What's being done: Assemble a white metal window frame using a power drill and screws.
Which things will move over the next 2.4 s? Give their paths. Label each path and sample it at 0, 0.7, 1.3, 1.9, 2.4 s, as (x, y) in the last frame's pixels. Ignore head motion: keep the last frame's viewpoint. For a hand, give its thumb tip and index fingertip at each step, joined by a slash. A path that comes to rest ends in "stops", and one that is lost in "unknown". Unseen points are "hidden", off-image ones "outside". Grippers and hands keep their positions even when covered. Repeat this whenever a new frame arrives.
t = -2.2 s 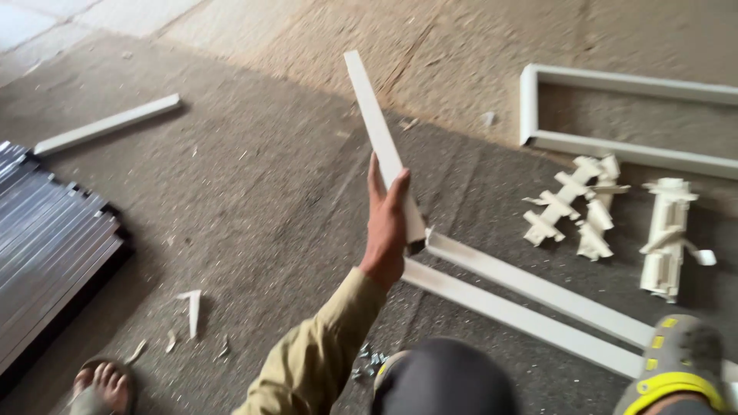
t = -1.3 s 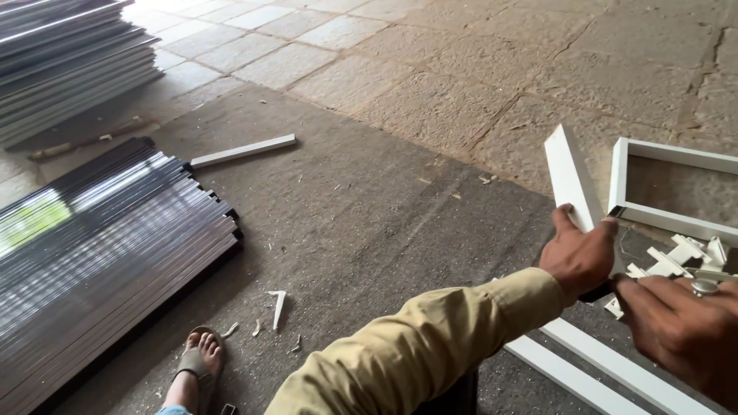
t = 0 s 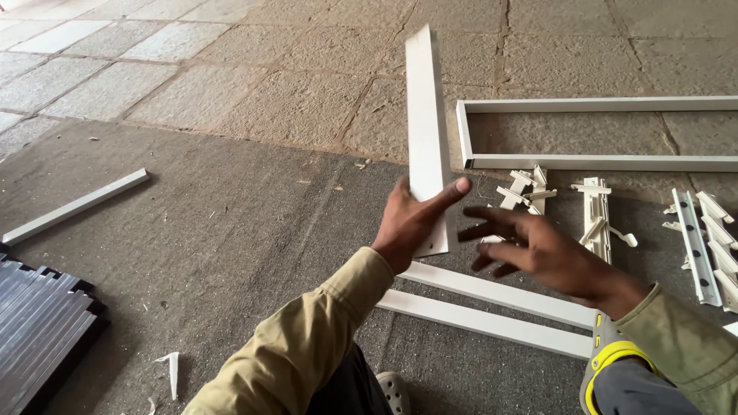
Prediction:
short white metal tube: (427, 141) (534, 105) (364, 171) (331, 264) (315, 233)
left hand: (462, 190)/(435, 189) (492, 233)/(463, 165) (382, 277)/(387, 248) (368, 281)/(365, 261) (371, 268)/(372, 258)
right hand: (477, 253)/(462, 215) (487, 144)/(514, 117) (357, 213)/(380, 172) (492, 260)/(486, 266) (609, 371)/(611, 375)

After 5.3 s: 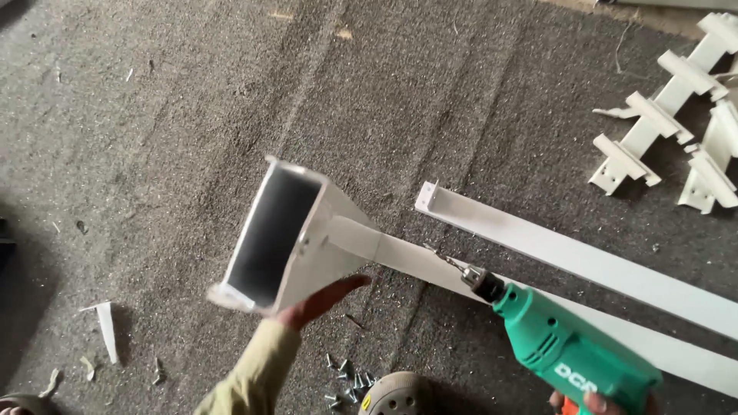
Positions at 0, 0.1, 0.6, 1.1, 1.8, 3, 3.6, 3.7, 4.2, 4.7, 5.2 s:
short white metal tube: (311, 242) (304, 255) (215, 278) (216, 283) (248, 267) (260, 257) (266, 187) stops
green power drill: hidden (566, 350) (505, 323) (502, 318) (503, 308) (490, 310) (513, 309) (526, 322) (501, 347) stops
small metal screw: hidden hidden hidden hidden hidden hidden hidden hidden (363, 287) (365, 273) (365, 271)
left hand: (370, 297)/(359, 253) (368, 286)/(359, 246) (363, 267)/(361, 235) (348, 282)/(349, 255) (367, 260)/(373, 237) (373, 223)/(373, 209) (350, 287)/(326, 268) (331, 330)/(312, 337) (345, 286)/(358, 287) (353, 267)/(371, 269) (353, 267)/(367, 270)

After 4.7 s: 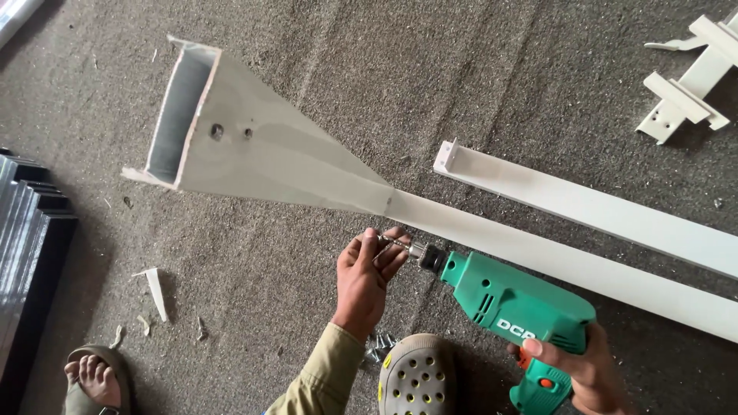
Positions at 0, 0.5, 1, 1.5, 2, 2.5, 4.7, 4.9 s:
short white metal tube: (268, 148) (268, 148) (268, 148) (255, 179) (250, 207) (254, 253) (302, 239) (346, 151)
green power drill: (519, 305) (519, 307) (526, 308) (532, 284) (530, 275) (523, 275) (496, 288) (487, 265)
left hand: (366, 230)/(384, 232) (367, 230)/(381, 233) (373, 226)/(386, 230) (389, 229)/(380, 190) (388, 225)/(377, 178) (380, 225)/(386, 203) (378, 216)/(373, 185) (384, 212)/(371, 184)
right hand: (532, 341)/(522, 321) (533, 343)/(524, 319) (538, 341)/(534, 315) (551, 311)/(542, 296) (546, 302)/(536, 290) (538, 296)/(534, 284) (500, 314)/(500, 295) (498, 308)/(506, 262)

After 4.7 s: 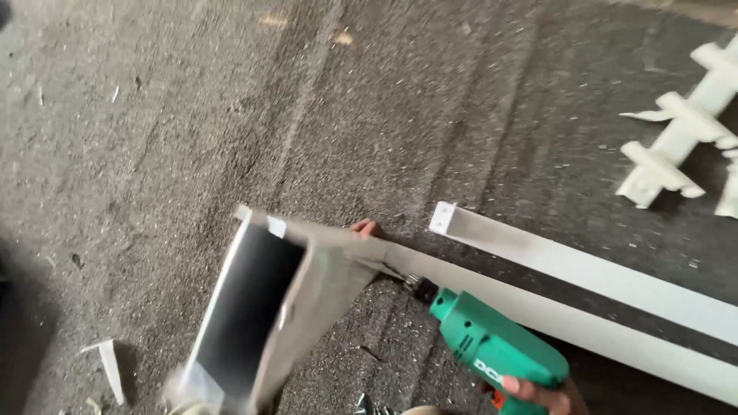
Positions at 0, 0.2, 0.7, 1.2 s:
short white metal tube: (300, 294) (349, 200) (328, 274) (308, 292)
green power drill: (499, 346) (494, 326) outside outside
left hand: (377, 266)/(372, 232) (385, 262)/(370, 231) (246, 351)/(317, 263) (293, 285)/(334, 265)
right hand: (508, 377)/(500, 351) (512, 376)/(510, 321) outside outside

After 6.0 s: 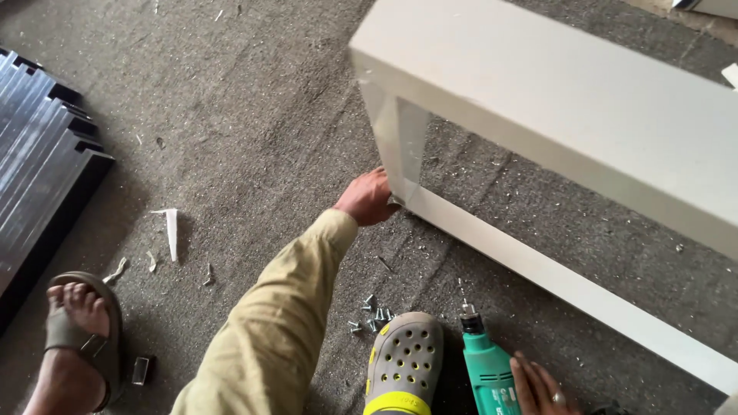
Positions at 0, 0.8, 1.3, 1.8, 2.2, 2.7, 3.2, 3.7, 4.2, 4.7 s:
short white metal tube: (394, 138) (394, 145) (394, 145) (394, 145) (394, 145) (377, 162) (413, 125) (416, 134) stops
green power drill: (490, 375) hidden hidden (543, 369) (542, 352) (601, 356) (593, 315) (554, 281) (535, 262) (529, 257)
small metal screw: hidden (407, 241) (412, 234) (417, 249) (430, 224) hidden hidden hidden hidden hidden
left hand: (403, 208)/(406, 183) (396, 239)/(407, 237) (402, 228)/(416, 233) (410, 237)/(419, 244) (424, 215)/(434, 220) (387, 220)/(366, 163) (421, 190)/(424, 177) (427, 185)/(429, 175) stops

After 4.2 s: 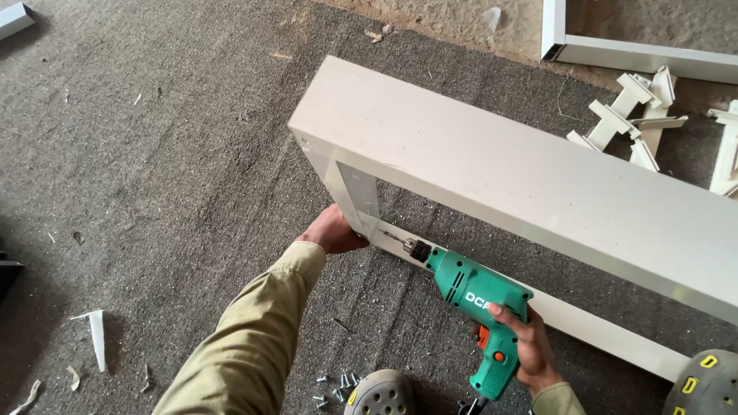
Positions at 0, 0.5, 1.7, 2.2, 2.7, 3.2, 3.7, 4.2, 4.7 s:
short white metal tube: (352, 194) (352, 190) (349, 197) (341, 178) stops
green power drill: (479, 294) (473, 289) (468, 285) (499, 320) (506, 336) (500, 344) (471, 355) (474, 354) (481, 344)
small metal screw: hidden hidden hidden hidden hidden (347, 312) (348, 292) (357, 287) (371, 277)
left hand: (372, 235)/(373, 228) (372, 234)/(372, 228) (376, 235)/(371, 228) (360, 361)/(338, 370) (356, 351)/(343, 359) (342, 304)/(340, 311) (337, 284)/(345, 295) (346, 277)/(360, 283) (363, 273)/(370, 276)
right hand: (494, 310)/(486, 299) (489, 304)/(477, 297) (480, 299)/(468, 291) (515, 337)/(497, 320) (523, 360)/(502, 335) (519, 372)/(498, 345) (492, 384)/(475, 357) (495, 379)/(479, 353) (503, 363)/(489, 345)

